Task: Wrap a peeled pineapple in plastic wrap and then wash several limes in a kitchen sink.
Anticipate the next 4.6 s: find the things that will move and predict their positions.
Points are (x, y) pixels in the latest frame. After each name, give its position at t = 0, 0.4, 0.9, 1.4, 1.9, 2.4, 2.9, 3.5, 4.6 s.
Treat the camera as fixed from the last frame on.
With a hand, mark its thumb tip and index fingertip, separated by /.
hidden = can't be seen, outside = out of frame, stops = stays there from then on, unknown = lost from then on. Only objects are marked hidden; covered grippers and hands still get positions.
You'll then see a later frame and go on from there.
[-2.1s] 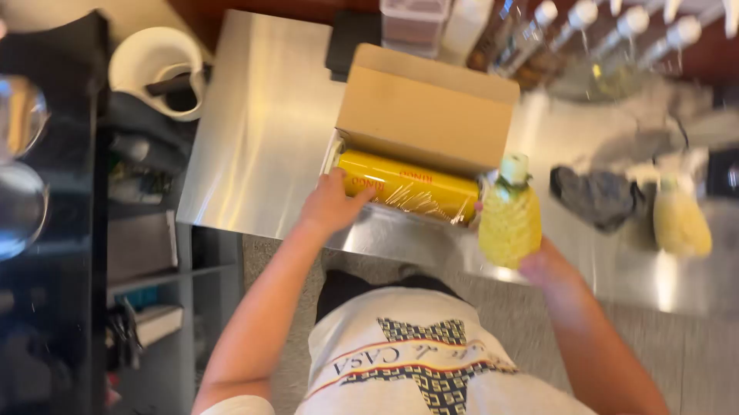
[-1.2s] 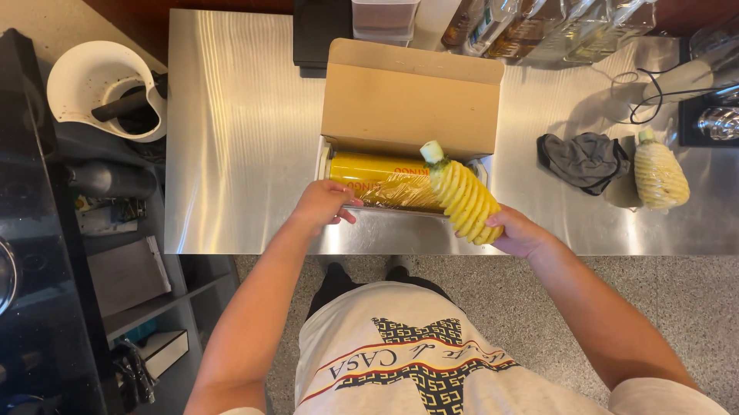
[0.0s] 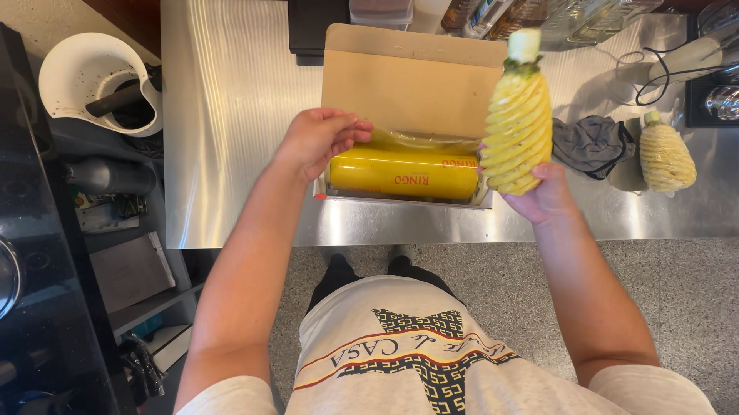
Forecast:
peeled spiral-cut pineapple: (517, 127) (558, 98) (703, 196) (523, 387) (455, 373) (442, 378) (451, 377) stops
clear plastic wrap sheet: (418, 143) (429, 127) (453, 161) (408, 303) (404, 281) (399, 283) (411, 265) (402, 279) (393, 280)
left hand: (351, 117)/(356, 119) (353, 82)/(358, 85) (345, 76)/(360, 80) (315, 342)/(326, 329) (326, 336)/(332, 333) (310, 328)/(341, 344) (386, 304)/(432, 309) (372, 332)/(355, 291) (332, 337)/(338, 301)
right hand: (535, 169)/(499, 128) (577, 155)/(533, 108) (719, 274)/(668, 163) outside/(507, 348) (476, 414)/(456, 353) outside/(442, 359) outside/(450, 354) (471, 411)/(448, 353) (475, 410)/(457, 347)

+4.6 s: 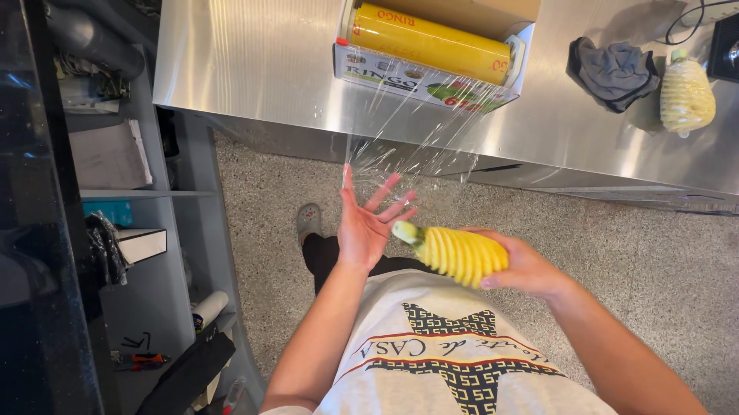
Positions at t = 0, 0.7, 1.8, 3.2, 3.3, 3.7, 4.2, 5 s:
peeled spiral-cut pineapple: (460, 255) (402, 173) (406, 170) (416, 152) (425, 146) (434, 145) (474, 105) outside
clear plastic wrap sheet: (413, 141) (414, 127) (423, 117) (437, 105) (440, 101) (432, 107) (454, 76) (482, 8)
left hand: (338, 191)/(346, 165) (366, 171)/(368, 173) (386, 150)/(382, 150) (413, 123)/(404, 142) (406, 122)/(399, 145) (354, 131)/(384, 127) (354, 105)/(390, 91) (402, 22)/outside
right hand: (481, 285)/(465, 233) (424, 203)/(426, 153) (445, 180)/(436, 182) (433, 189)/(428, 148) (437, 184)/(442, 133) (452, 176)/(445, 123) (506, 134)/(488, 82) outside

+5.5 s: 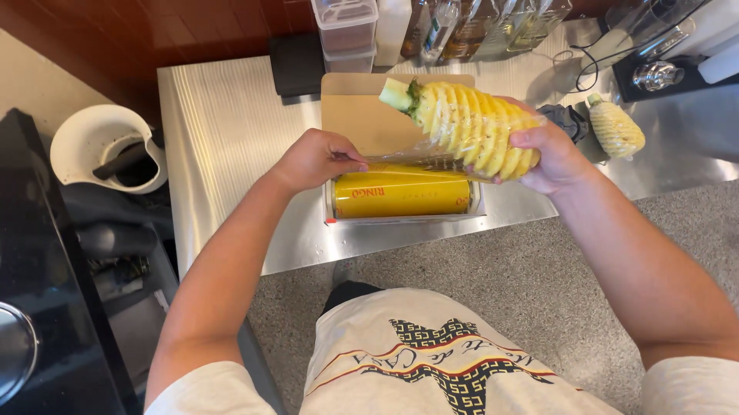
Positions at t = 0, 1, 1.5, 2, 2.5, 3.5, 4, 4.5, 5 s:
peeled spiral-cut pineapple: (476, 129) (557, 65) (465, 269) (463, 287) (436, 277) (444, 222) (436, 212) (436, 200) (412, 191)
clear plastic wrap sheet: (410, 157) (428, 128) (429, 221) (441, 235) (416, 234) (390, 203) (383, 192) (399, 177) hidden
left hand: (362, 171)/(362, 165) (365, 139)/(365, 132) (420, 322)/(463, 240) (440, 319)/(459, 255) (427, 309)/(424, 279) (364, 232)/(357, 224) (369, 227)/(356, 212) (399, 198)/(404, 175) (395, 216)/(387, 205)
right hand: (516, 135)/(475, 103) (632, 63)/(529, 59) (502, 239)/(456, 247) (475, 253)/(454, 270) (449, 302)/(440, 253) (457, 203)/(443, 209) (441, 186)/(433, 212) (436, 170)/(428, 209) (422, 239)/(415, 175)

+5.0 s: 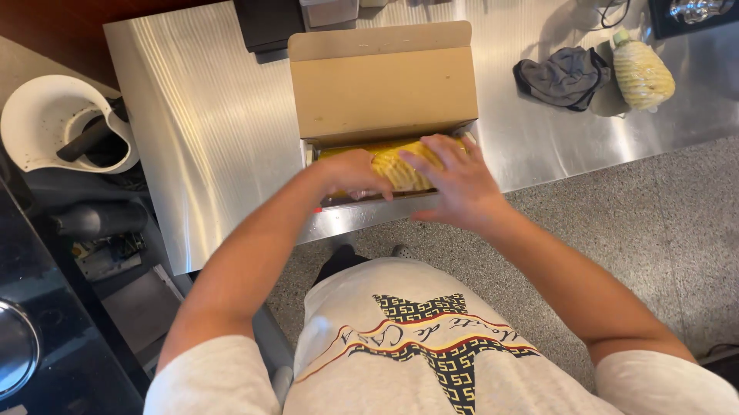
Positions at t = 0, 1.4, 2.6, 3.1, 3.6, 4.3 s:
peeled spiral-cut pineapple: (404, 168) (470, 19) (432, 163) (416, 117) (415, 123) (426, 105)
cardboard box with yellow plastic wrap roll: (388, 136) (392, 121) (393, 95) stops
clear plastic wrap sheet: hidden (397, 86) (422, 120) hidden hidden hidden
left hand: (387, 196)/(378, 183) (392, 177)/(394, 169) (392, 161)/(406, 130) (373, 127)/(367, 125) (360, 146)/(366, 154) (401, 142)/(393, 80)
right hand: (416, 222)/(407, 153) (516, 40)/(448, 30) (443, 130)/(425, 148) (484, 102)/(444, 109) (439, 160)/(461, 88) (436, 144)/(459, 97)

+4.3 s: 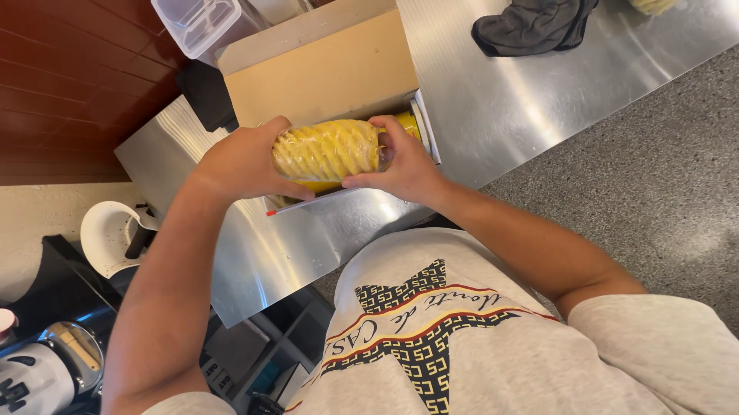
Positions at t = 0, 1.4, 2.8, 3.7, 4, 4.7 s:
peeled spiral-cut pineapple: (326, 151) (333, 164) (308, 175) (328, 144) (309, 137) (294, 120)
cardboard box with yellow plastic wrap roll: (335, 115) (335, 115) (335, 115) (335, 115) (334, 148) (322, 119)
clear plastic wrap sheet: hidden hidden (350, 165) (307, 163) (293, 163) (257, 158)
left hand: (307, 200)/(286, 139) (294, 180)/(300, 143) (319, 203)/(322, 163) (345, 121)/(318, 88) (337, 216)/(324, 200) (340, 168)/(330, 164)
right hand: (350, 185)/(364, 124) (360, 205)/(350, 139) (365, 157)/(364, 159) (330, 181)/(336, 131) (323, 179)/(319, 128) (299, 162)/(294, 111)

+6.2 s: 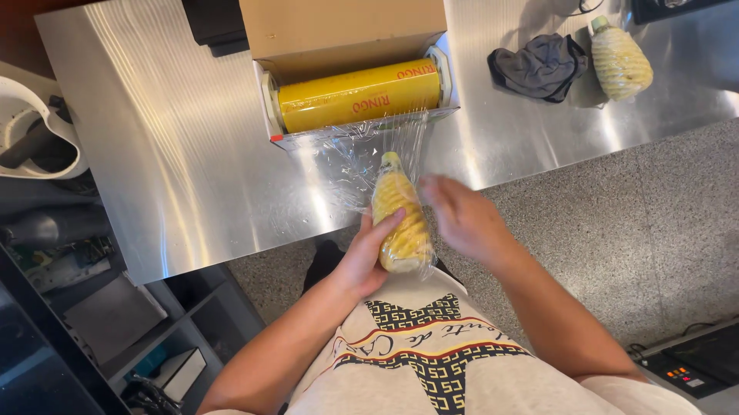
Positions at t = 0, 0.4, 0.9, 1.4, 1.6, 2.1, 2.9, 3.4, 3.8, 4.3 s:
peeled spiral-cut pineapple: (401, 219) (404, 212) (344, 159) (326, 151) (324, 137) (329, 135) (316, 186) (338, 196) (331, 200) (350, 196)
clear plastic wrap sheet: (375, 150) (376, 144) (398, 147) (378, 138) (363, 113) (377, 100) (340, 128) (365, 146) (362, 143) (371, 160)
left hand: (400, 215)/(390, 197) (383, 195)/(400, 191) (308, 177)/(343, 139) (283, 166)/(302, 133) (283, 154)/(307, 121) (317, 136)/(319, 140) (325, 138)/(300, 109) (290, 172)/(273, 162) (336, 212)/(338, 190) (341, 208)/(337, 188)
right hand: (429, 191)/(425, 181) (408, 250)/(403, 206) (371, 194)/(322, 148) (291, 162)/(293, 124) (336, 142)/(337, 96) (346, 164)/(342, 100) (350, 228)/(308, 153) (350, 224)/(336, 172) (346, 228)/(333, 172) (274, 146)/(280, 139)

